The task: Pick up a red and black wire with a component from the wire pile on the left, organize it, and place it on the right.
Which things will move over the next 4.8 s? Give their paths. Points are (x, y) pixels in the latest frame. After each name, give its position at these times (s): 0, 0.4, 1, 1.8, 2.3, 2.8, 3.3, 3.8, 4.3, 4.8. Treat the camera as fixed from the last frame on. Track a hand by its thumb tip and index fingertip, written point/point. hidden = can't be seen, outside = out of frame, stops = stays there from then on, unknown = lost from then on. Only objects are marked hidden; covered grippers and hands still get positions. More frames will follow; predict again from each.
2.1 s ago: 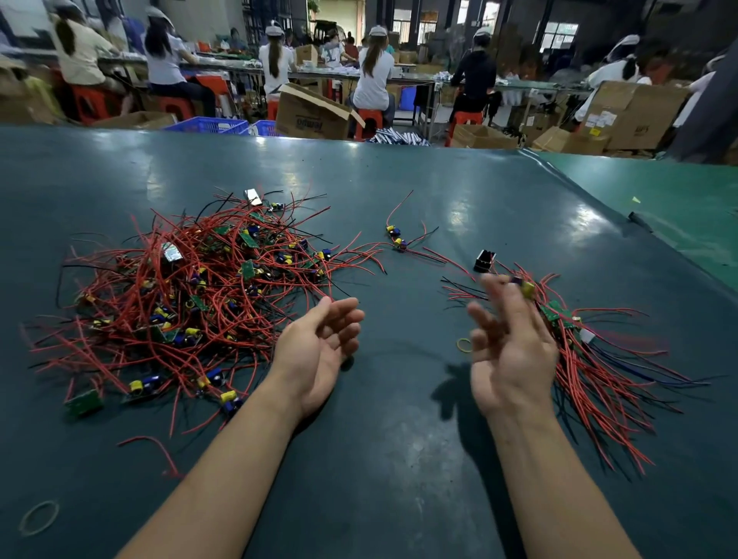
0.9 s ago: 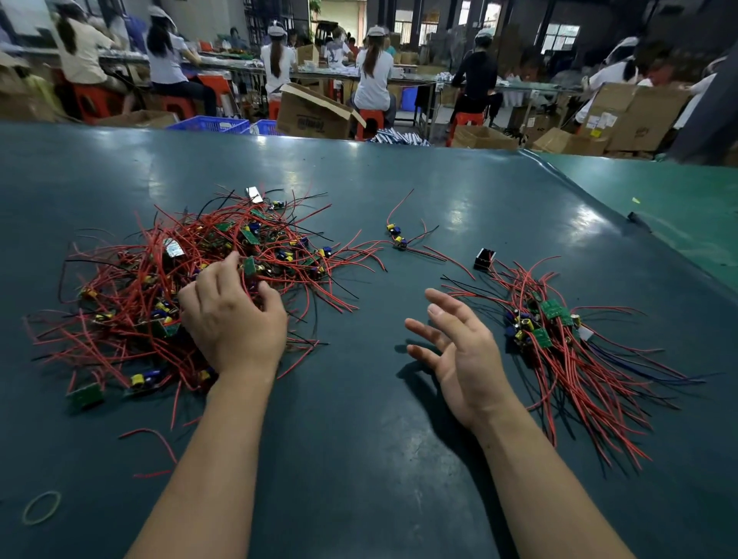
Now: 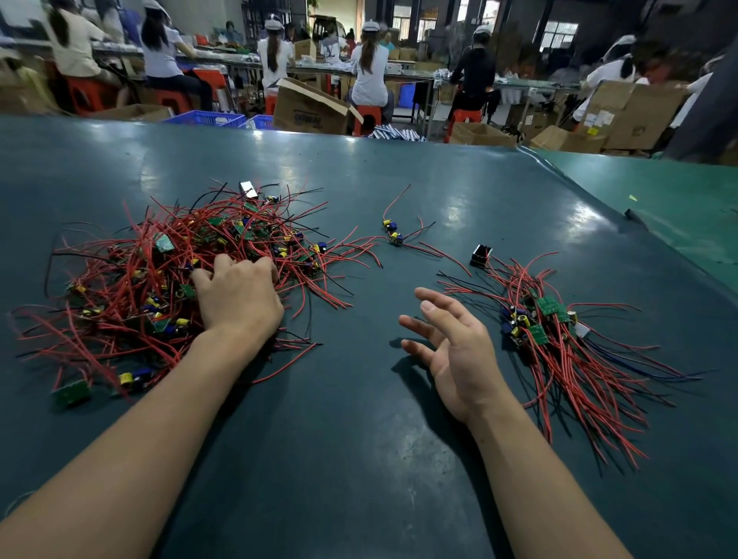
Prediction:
small circuit board with red and black wires: hidden (367, 256) (415, 309) (412, 314) (413, 311) (397, 297) (387, 288) (379, 317) (400, 340) (404, 361)
left hand: (269, 282)/(267, 269) (365, 268)/(370, 239) (406, 306)/(409, 299) (413, 320)/(406, 308) (409, 316)/(401, 304) (394, 305)/(388, 295) (380, 292)/(373, 282) (394, 287)/(411, 301) (419, 317)/(416, 335) (416, 335)/(406, 356)
right hand: (419, 306)/(415, 293) (417, 299)/(395, 304) (422, 302)/(421, 307) (431, 304)/(426, 304) (420, 302)/(419, 308) (494, 290)/(480, 302) (517, 293)/(491, 304) (426, 297)/(404, 310) (426, 299)/(413, 310) (409, 308)/(397, 325)

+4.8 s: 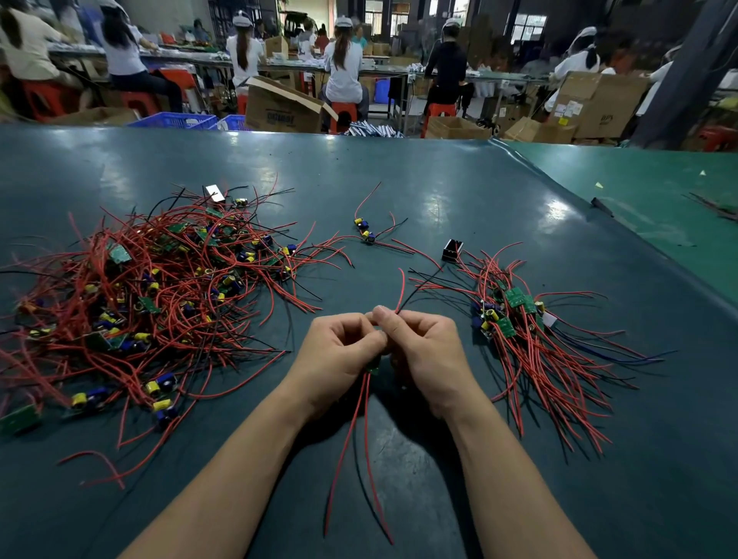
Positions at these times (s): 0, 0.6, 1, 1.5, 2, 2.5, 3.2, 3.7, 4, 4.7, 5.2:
small circuit board with red and black wires: (371, 362) (358, 376) (338, 319) (457, 269) (500, 330) stops
small circuit board with red and black wires: hidden hidden hidden hidden hidden hidden (307, 289) (412, 317) (354, 288) hidden hidden
small circuit board with red and black wires: hidden hidden hidden hidden hidden hidden hidden (363, 345) (372, 351) (398, 321) (369, 316)
left hand: (384, 335)/(374, 357) (393, 361)/(371, 370) (350, 294)/(362, 301) (262, 263)/(295, 274) (298, 285)/(300, 287) (220, 305)/(195, 296) (280, 285)/(280, 280) (392, 349)/(377, 308) (318, 289)/(312, 293) (301, 294)/(280, 285) (353, 308)/(359, 304)
right hand: (375, 308)/(364, 326) (468, 285)/(447, 292) (386, 294)/(373, 332) (442, 270)/(442, 281) (438, 295)/(431, 294) (425, 298)/(423, 293) (374, 323)/(378, 300) (379, 322)/(378, 325) (379, 322)/(385, 322) (448, 291)/(426, 303) (378, 316)/(373, 308)

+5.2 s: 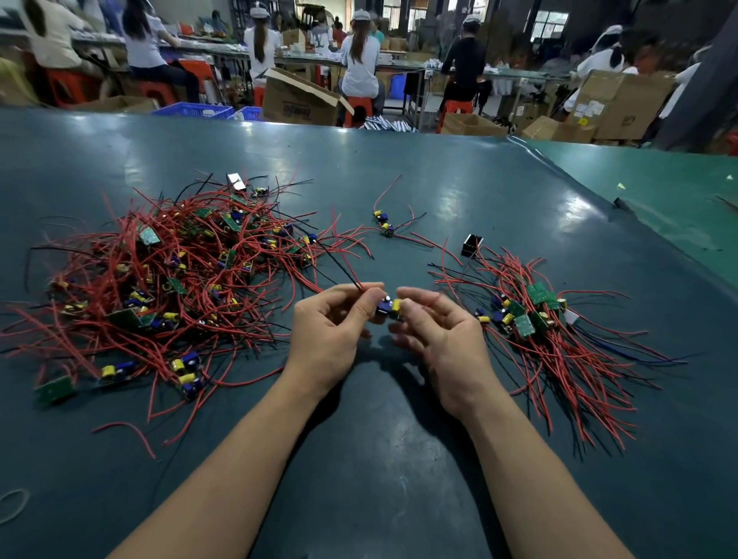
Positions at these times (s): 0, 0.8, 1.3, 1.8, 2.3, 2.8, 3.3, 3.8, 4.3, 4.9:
small circuit board with red and black wires: (389, 307) (369, 253) (358, 223) stops
small circuit board with red and black wires: hidden hidden (218, 249) (390, 252) (394, 283) (391, 271) (397, 280) (401, 281) (390, 276) (398, 282)
left hand: (377, 295)/(384, 291) (374, 304)/(376, 321) unknown
right hand: (402, 305)/(398, 297) (278, 229)/(280, 230) (214, 245)/(234, 235) (387, 256)/(389, 249) (401, 276)/(399, 272) (408, 270)/(403, 271) (408, 268)/(401, 273) (438, 262)/(426, 264) (433, 260)/(430, 269) (464, 260)/(458, 251)

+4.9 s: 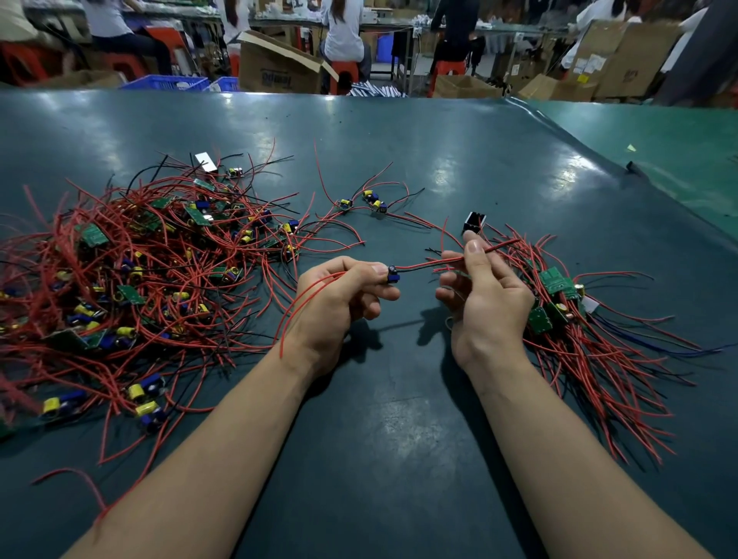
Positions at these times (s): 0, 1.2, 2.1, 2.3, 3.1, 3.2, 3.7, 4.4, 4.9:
small circuit board with red and black wires: (391, 275) (381, 269) (367, 246) (355, 258) (400, 315) (393, 313) (376, 308) (385, 319) (389, 324)
left hand: (385, 271)/(381, 277) (373, 262)/(376, 268) (353, 241)/(367, 242) (340, 232)/(360, 233) (421, 281)/(438, 304) (418, 286)/(430, 305) (405, 283)/(406, 303) (414, 296)/(421, 323) (418, 300)/(425, 329)
right hand: (468, 246)/(460, 235) (507, 239)/(484, 236) (490, 242)/(487, 244) (460, 243)/(451, 252) (416, 259)/(412, 277) (407, 262)/(403, 280) (413, 257)/(403, 257) (436, 265)/(425, 251) (456, 256)/(445, 242)

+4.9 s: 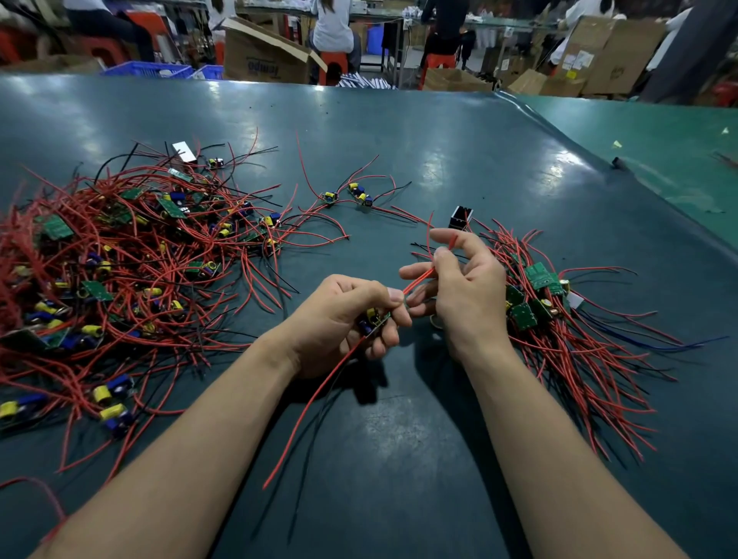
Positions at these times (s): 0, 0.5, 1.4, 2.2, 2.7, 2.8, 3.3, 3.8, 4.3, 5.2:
small circuit board with red and black wires: (371, 322) (373, 318) (383, 328) (365, 312) (356, 285) (405, 244) (525, 269) stops
left hand: (401, 297)/(407, 327) (403, 288)/(413, 315) (404, 305)/(411, 316) (391, 289)/(403, 302) (367, 244)/(384, 251) (323, 226)/(350, 232) (314, 234)/(330, 237) (223, 273)/(204, 263) (221, 245)/(203, 262) (327, 242)/(310, 233)
right hand: (441, 251)/(430, 237) (427, 243)/(422, 254) (465, 229)/(447, 235) (468, 228)/(451, 237) (356, 275)/(353, 289) (403, 242)/(397, 251) (466, 262)/(454, 257) (431, 253)/(412, 263) (432, 253)/(414, 261) (404, 238)/(401, 240)

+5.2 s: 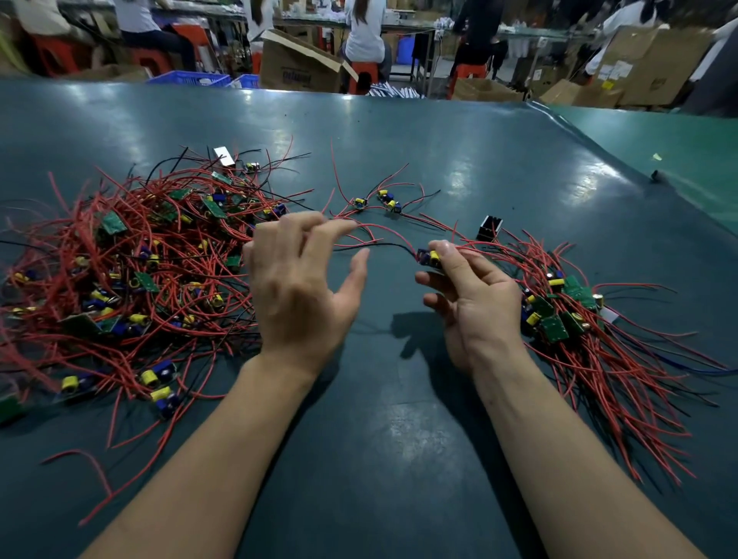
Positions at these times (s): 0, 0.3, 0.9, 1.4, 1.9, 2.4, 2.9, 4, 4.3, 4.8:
small circuit board with red and black wires: (430, 257) (428, 251) (369, 257) (402, 317) (406, 321) (406, 328) (405, 330) (370, 250) (404, 267) (407, 271)
left hand: (360, 246)/(344, 236) (415, 273)/(407, 283) (358, 245)/(376, 243) (416, 288)/(427, 320) (423, 294)/(436, 322) (422, 302)/(438, 332) (423, 308)/(439, 340) (359, 235)/(383, 232) (405, 275)/(404, 250) (414, 286)/(405, 264)
right hand: (435, 245)/(432, 247) (436, 245)/(439, 246) (415, 296)/(386, 284) (417, 269)/(389, 285) (440, 253)/(431, 273) (459, 252)/(461, 232) (484, 246)/(471, 235) (390, 286)/(387, 262) (419, 253)/(406, 256) (415, 259)/(416, 264)

